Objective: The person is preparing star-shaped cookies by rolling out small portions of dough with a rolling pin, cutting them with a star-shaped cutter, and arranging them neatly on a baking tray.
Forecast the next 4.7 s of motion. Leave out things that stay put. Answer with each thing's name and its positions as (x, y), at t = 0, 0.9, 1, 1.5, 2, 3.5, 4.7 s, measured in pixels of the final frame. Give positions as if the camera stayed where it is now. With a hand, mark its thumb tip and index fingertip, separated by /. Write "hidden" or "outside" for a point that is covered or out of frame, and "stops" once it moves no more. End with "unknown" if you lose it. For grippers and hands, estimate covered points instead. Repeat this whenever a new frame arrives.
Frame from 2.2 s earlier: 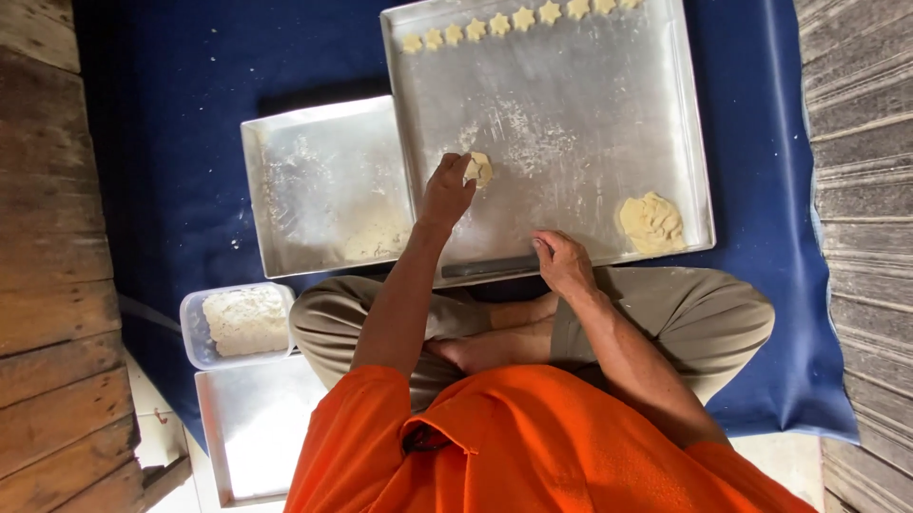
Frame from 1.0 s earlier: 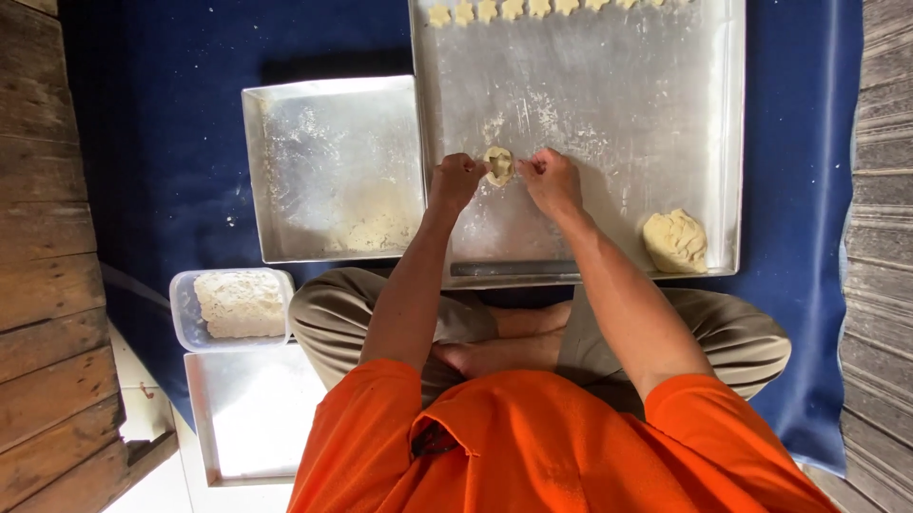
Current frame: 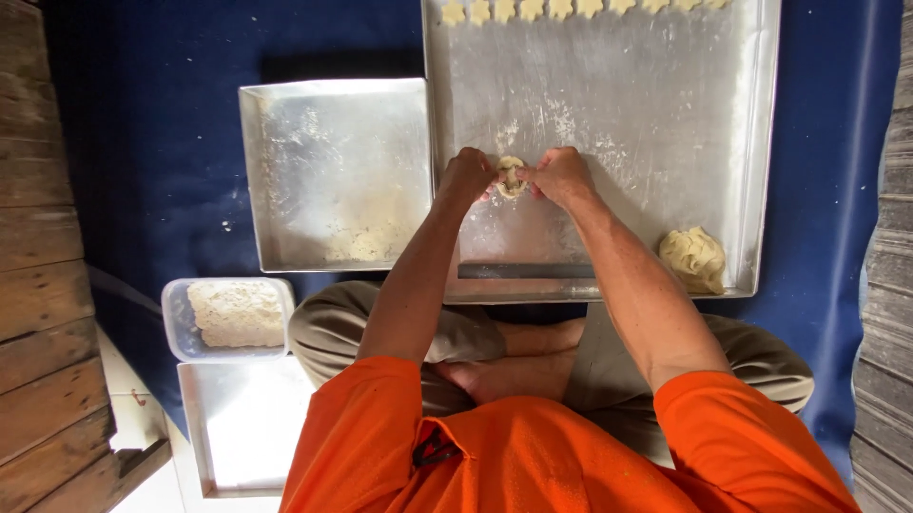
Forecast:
metal star-shaped cutter: (511, 177) (508, 181) (507, 179) (507, 181) (505, 182) (540, 298) (517, 319)
small piece of dough: (511, 177) (508, 174) (509, 179) (507, 184) (506, 193) (509, 262) (509, 262)
star-shaped dough cookie: hidden hidden hidden hidden (505, 184) (546, 296) (577, 286)
left hand: (494, 176)/(492, 179) (507, 193)/(508, 183) (505, 192)/(498, 170) (503, 193)/(501, 174) (498, 203)/(500, 192) (533, 309)/(533, 294) (506, 313)/(506, 310)
right hand: (522, 172)/(536, 181) (521, 173)/(517, 173) (518, 172)/(514, 171) (522, 183)/(506, 171) (520, 178)/(509, 170) (543, 303)/(550, 275) (598, 297)/(584, 275)

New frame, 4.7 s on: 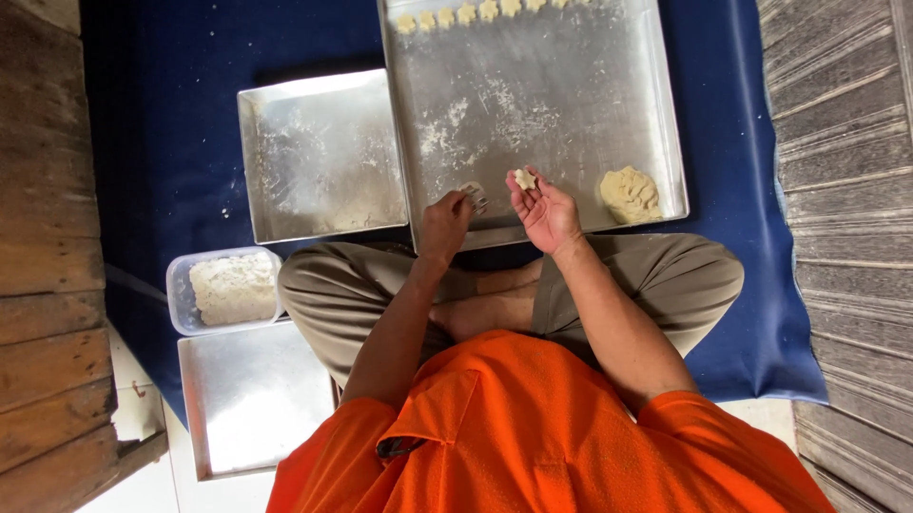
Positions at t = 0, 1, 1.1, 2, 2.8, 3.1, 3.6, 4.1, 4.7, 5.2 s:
metal star-shaped cutter: (476, 204) (451, 198) (451, 198) (455, 203) (503, 199) stops
star-shaped dough cookie: (525, 178) (558, 88) (558, 88) (558, 88) (563, 113) (561, 111) (562, 103) (531, 104) (402, 41) (404, 47)
left hand: (466, 199)/(467, 200) (444, 180)/(447, 183) (445, 181)/(448, 184) (448, 190)/(450, 191) (477, 136)/(471, 118) (462, 141)/(454, 117) (461, 146)/(452, 127) (458, 144)/(448, 127) stops
right hand: (543, 178)/(528, 166) (598, 96)/(599, 91) (585, 99)/(587, 90) (561, 142)/(564, 116) (561, 145)/(565, 108) (562, 137)/(556, 113) (562, 130)/(566, 101) (537, 120)/(542, 111) (411, 64)/(411, 35) (409, 67)/(411, 44)

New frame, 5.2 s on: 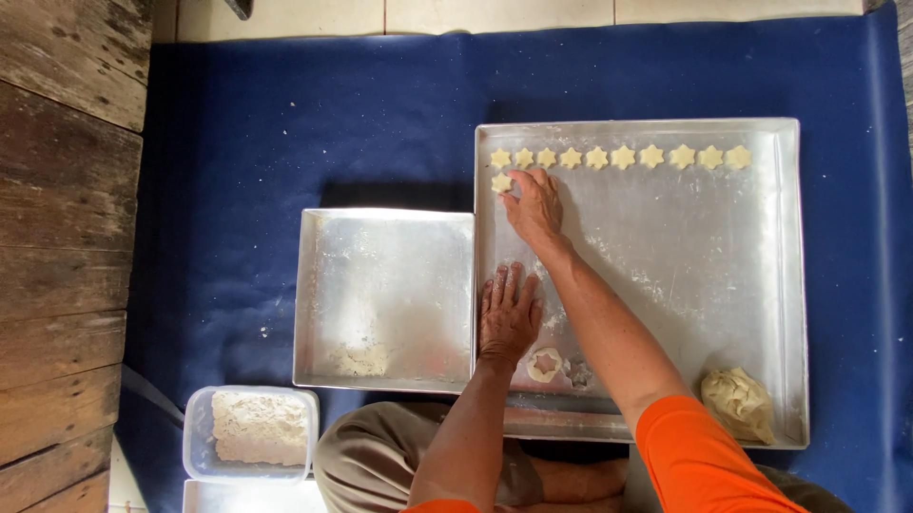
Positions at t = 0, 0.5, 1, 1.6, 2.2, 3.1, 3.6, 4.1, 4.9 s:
metal star-shaped cutter: (581, 375) (581, 375) (581, 375) (581, 375) (581, 375) (581, 375) (566, 387) (663, 423) (663, 423)
small piece of dough: (544, 365) (544, 365) (544, 365) (544, 365) (544, 365) (546, 384) (512, 414) (523, 399) hidden
left hand: (540, 300)/(533, 276) (539, 299)/(532, 274) (540, 298)/(533, 273) (559, 295)/(567, 271) (578, 340)/(572, 304) (537, 396)/(535, 389) (516, 420)/(517, 415) (528, 408)/(528, 387) (532, 408)/(533, 391)
right hand: (500, 199)/(508, 175) (499, 197)/(506, 173) (500, 197)/(508, 173) (649, 371)/(637, 354) (715, 453)/(710, 436) (732, 433)/(729, 425) (565, 413)/(565, 388) (731, 412)/(725, 399) (751, 422)/(753, 407)

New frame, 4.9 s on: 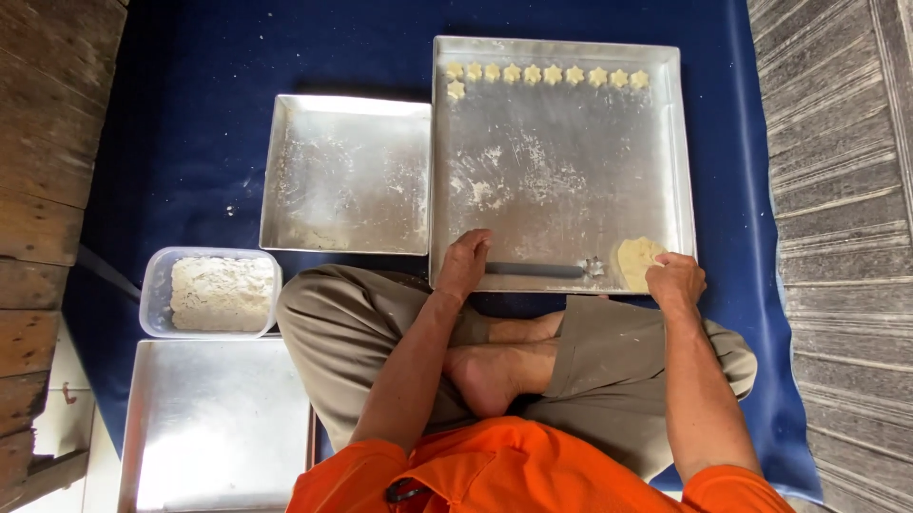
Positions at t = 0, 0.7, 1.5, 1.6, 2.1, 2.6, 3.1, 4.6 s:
left hand: (489, 241)/(489, 231) (494, 255)/(495, 246) (489, 257)/(492, 251) (489, 257)/(490, 251) (488, 256)/(490, 248) (491, 260)/(492, 249) (514, 272)/(517, 270) (517, 259)/(516, 251)
right hand: (658, 268)/(659, 259) (668, 275)/(671, 261) (658, 274)/(643, 257) (662, 271)/(669, 258) (656, 286)/(650, 277) (655, 276)/(654, 258) (514, 278)/(519, 259) (523, 267)/(529, 247)

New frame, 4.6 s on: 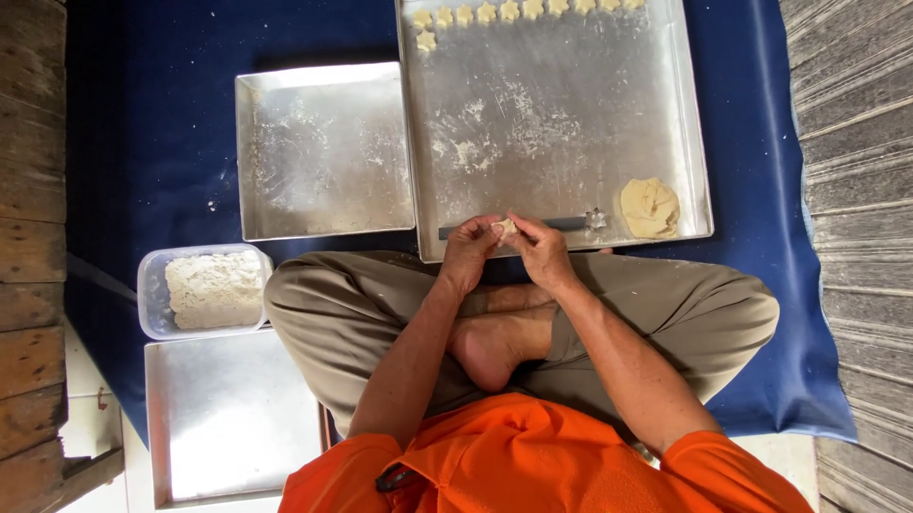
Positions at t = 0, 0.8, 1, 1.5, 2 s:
right hand: (505, 236)/(509, 214) (514, 233)/(514, 219) (526, 223)/(539, 210) (514, 232)/(513, 215) (503, 233)/(506, 226)

